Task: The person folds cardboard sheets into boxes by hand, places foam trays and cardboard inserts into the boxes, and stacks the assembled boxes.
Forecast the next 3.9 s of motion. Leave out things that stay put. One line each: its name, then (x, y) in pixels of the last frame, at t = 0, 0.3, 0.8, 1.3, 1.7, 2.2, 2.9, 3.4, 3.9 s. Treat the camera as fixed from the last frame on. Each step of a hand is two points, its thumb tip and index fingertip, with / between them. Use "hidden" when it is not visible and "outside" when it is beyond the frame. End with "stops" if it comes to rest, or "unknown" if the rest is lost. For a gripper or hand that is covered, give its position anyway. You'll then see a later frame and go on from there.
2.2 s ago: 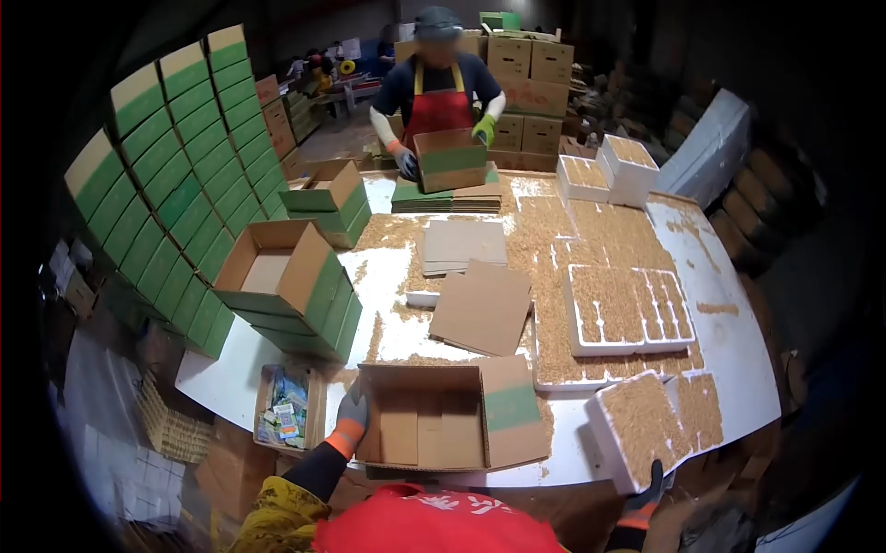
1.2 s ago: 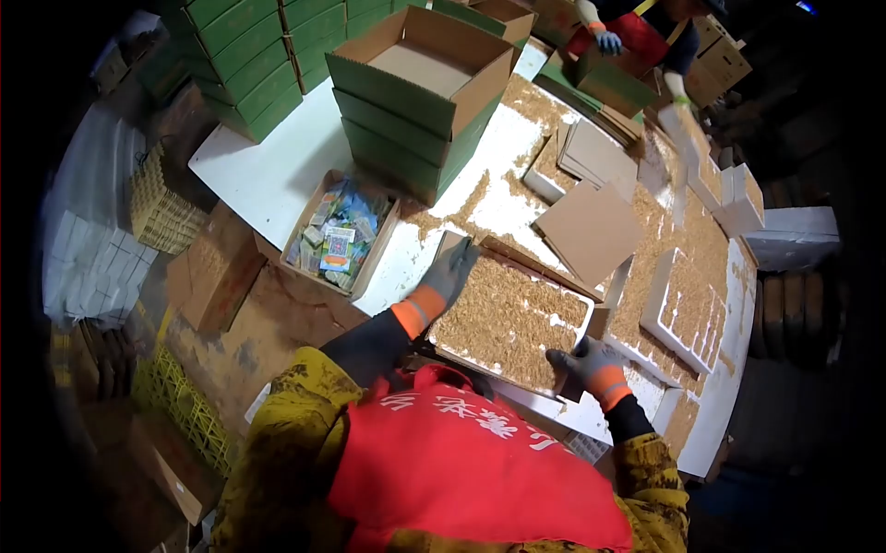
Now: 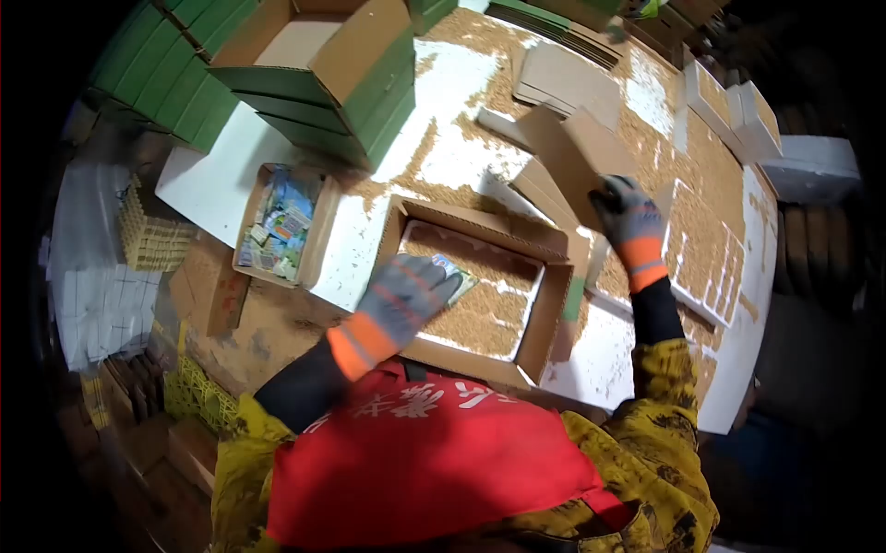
green and brown cardboard box: (471, 292) (471, 292) (467, 293) (499, 267) (458, 24) (304, 20) (300, 12) stops
green and brown cardboard box: (572, 297) (572, 297) (572, 297) (572, 297) (572, 297) (572, 297) (468, 278) (520, 288) (517, 334)
brown cardboard insert sheet: (579, 159) (474, 272) (483, 299) (512, 267) (439, 6) (278, 9) hidden hidden hidden
left hand: (431, 301)/(450, 279) (347, 255)/(352, 229) (420, 279)/(395, 248) (403, 224)/(407, 196) (188, 82)/(223, 67) (234, 75)/(239, 65) (381, 257)/(364, 247) (395, 249)/(405, 227) (418, 256)/(423, 249)
right hand: (595, 196)/(601, 175) (484, 333)/(467, 313) (556, 311)/(566, 288) (578, 286)/(572, 266) (537, 62)/(501, 54) (358, 19)/(361, 22) (538, 321)/(568, 319) (598, 332)/(611, 318) (512, 370)/(538, 326)

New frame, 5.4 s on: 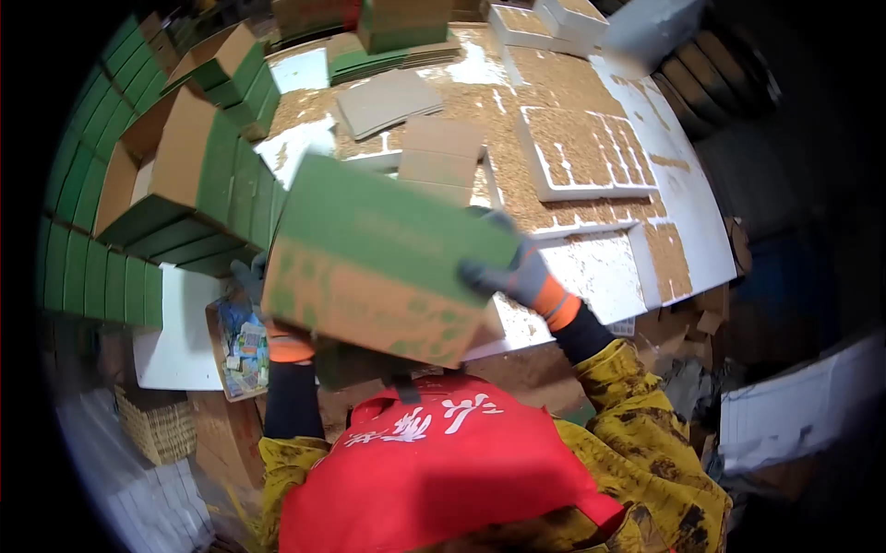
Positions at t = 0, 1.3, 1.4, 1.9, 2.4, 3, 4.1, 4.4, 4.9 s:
green and brown cardboard box: (381, 263) (389, 310) (392, 309) (343, 323) (362, 326) (402, 298) stops
white foam tray with husks: (568, 152) (567, 201) (563, 202) (416, 294) (404, 278) (394, 294) (395, 301) (395, 301) hidden
brown cardboard insert sheet: (439, 156) (439, 156) (439, 156) (439, 156) (439, 156) (439, 156) (505, 135) (374, 254) (399, 299)
left hand: (276, 271)/(269, 257) (331, 287)/(320, 279) (336, 284)/(324, 276) (310, 282)/(315, 273) (317, 280)/(324, 272) (253, 342)/(230, 336) (225, 333)/(220, 316) (341, 330)/(320, 297) (341, 318)/(340, 302)
right hand: (468, 277)/(465, 239) (604, 231)/(607, 223) (612, 233)/(607, 221) (476, 282)/(484, 236) (446, 251)/(456, 218) (428, 280)/(443, 272) (517, 184)/(523, 164) (430, 284)/(392, 272) (480, 249)/(470, 223)

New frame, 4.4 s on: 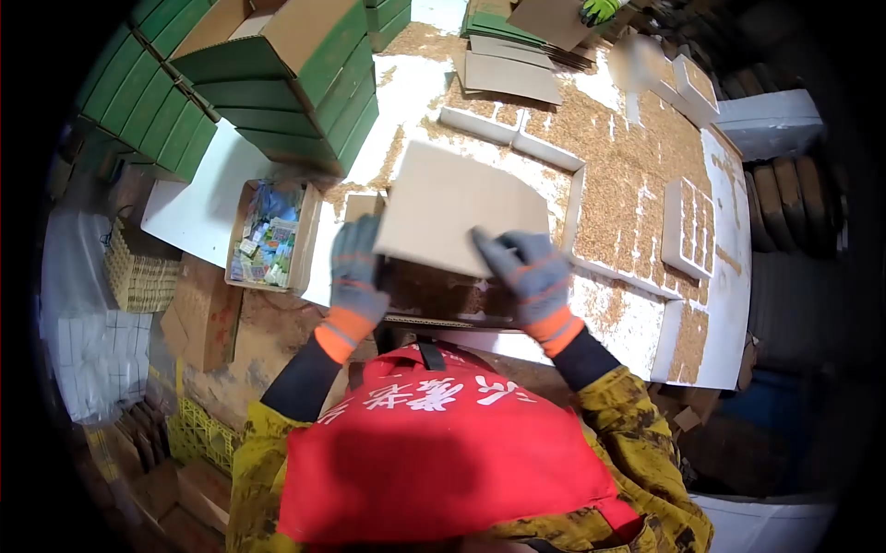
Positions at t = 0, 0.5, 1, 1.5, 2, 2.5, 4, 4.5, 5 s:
green and brown cardboard box: (450, 276) (462, 262) (486, 245) outside outside outside stops
green and brown cardboard box: (363, 214) (363, 214) (363, 214) (363, 214) (363, 214) (427, 249) (420, 245) (402, 249) (407, 259)
brown cardboard insert sheet: (461, 210) (453, 264) (485, 249) outside outside hidden outside stops
left hand: (387, 267)/(384, 224) (388, 255)/(391, 239) (438, 240)/(408, 211) (157, 75)/(188, 59) (202, 78)/(201, 74) (290, 183)/(287, 165) (352, 197)/(328, 198) (405, 229)/(390, 190) (379, 206)/(357, 176)
right hand: (507, 265)/(480, 236) (557, 255)/(557, 226) (538, 261)/(533, 249) outside outside (502, 212)/(517, 205) (535, 322)/(533, 307) (460, 242)/(479, 181) (549, 230)/(545, 209)

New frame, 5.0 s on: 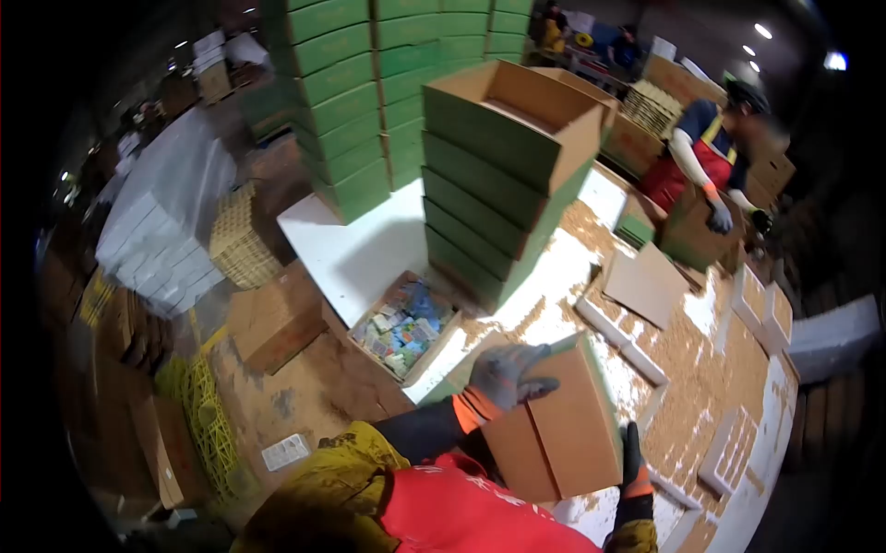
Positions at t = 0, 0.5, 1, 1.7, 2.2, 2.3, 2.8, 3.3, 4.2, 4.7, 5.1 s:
green and brown cardboard box: (551, 422) (517, 421) (517, 417) (526, 418) (502, 411) (499, 411) (563, 428) (551, 433) (548, 443) stops
white foam tray with husks: (730, 451) (730, 451) (733, 451) (681, 463) (584, 450) (571, 437) (560, 432) (538, 436) (540, 452) stops
brown cardboard insert sheet: (645, 283) (645, 283) (645, 283) (645, 283) (645, 283) (645, 283) (645, 283) (645, 283) (627, 297) (674, 355) (652, 419)
small printed card: hidden hidden hidden hidden hidden hidden hidden hidden hidden (406, 314) (566, 422)
left hand: (550, 380)/(541, 350) (518, 371)/(521, 339) (503, 373)/(508, 351) (515, 377)/(520, 353) (529, 368)/(525, 361) (528, 366)/(527, 360) (540, 379)/(536, 359) (533, 377)/(528, 358) (413, 325)/(407, 307) (393, 315)/(394, 309) (538, 435)/(558, 424)
right hand: (636, 432)/(637, 415) (545, 506)/(542, 491) (707, 466)/(716, 466) (691, 502)/(692, 492) (644, 479)/(661, 456) (628, 462)/(649, 445) (586, 452)/(602, 441) (577, 452)/(587, 447) (654, 312)/(658, 300) (673, 392)/(679, 383) (648, 452)/(666, 422)

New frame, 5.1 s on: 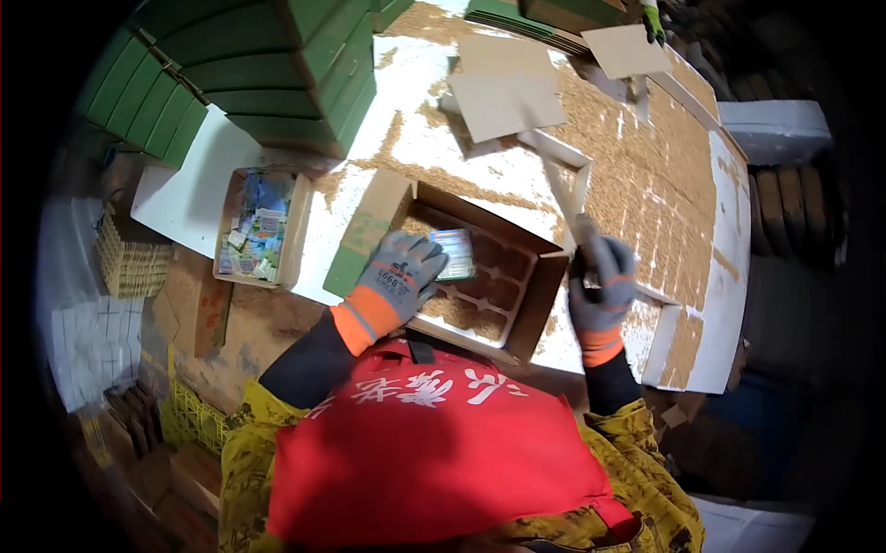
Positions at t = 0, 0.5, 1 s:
brown cardboard insert sheet: (570, 221) (460, 281) (467, 277)
left hand: (425, 285)/(443, 261) (379, 249)/(386, 224) (432, 278)/(403, 241)
right hand: (580, 269)/(591, 224) (473, 330)/(469, 296) (496, 292)/(523, 278)

